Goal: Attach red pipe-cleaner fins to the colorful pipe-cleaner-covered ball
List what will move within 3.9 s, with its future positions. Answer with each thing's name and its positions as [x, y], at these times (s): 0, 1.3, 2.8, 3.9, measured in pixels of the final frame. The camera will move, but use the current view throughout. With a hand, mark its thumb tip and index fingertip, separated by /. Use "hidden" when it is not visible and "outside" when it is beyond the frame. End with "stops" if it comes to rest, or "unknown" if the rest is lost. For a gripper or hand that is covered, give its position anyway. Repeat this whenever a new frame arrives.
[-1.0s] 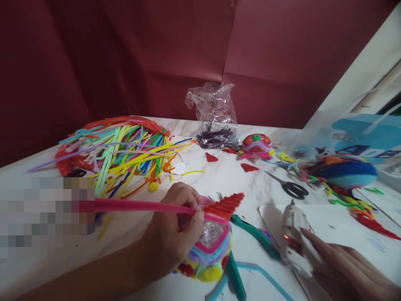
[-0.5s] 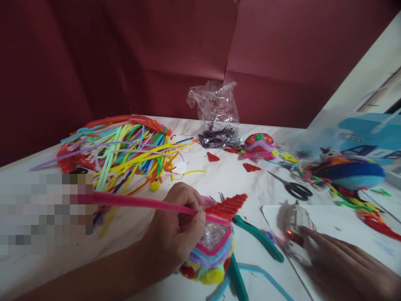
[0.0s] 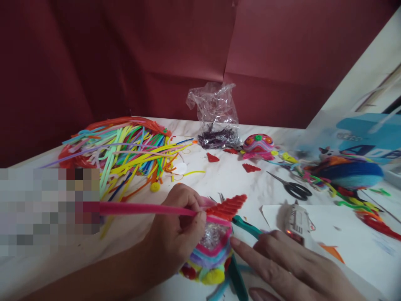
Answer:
long pink pipe cleaner: [142, 208] [140, 202] [130, 241] [138, 230]
left hand: [199, 209]/[197, 220] [199, 213]/[198, 216] [198, 216]/[212, 213] [197, 218]/[211, 214]
right hand: [259, 284]/[231, 241] [245, 224]/[240, 223] [222, 219]/[219, 220] [256, 234]/[243, 222]

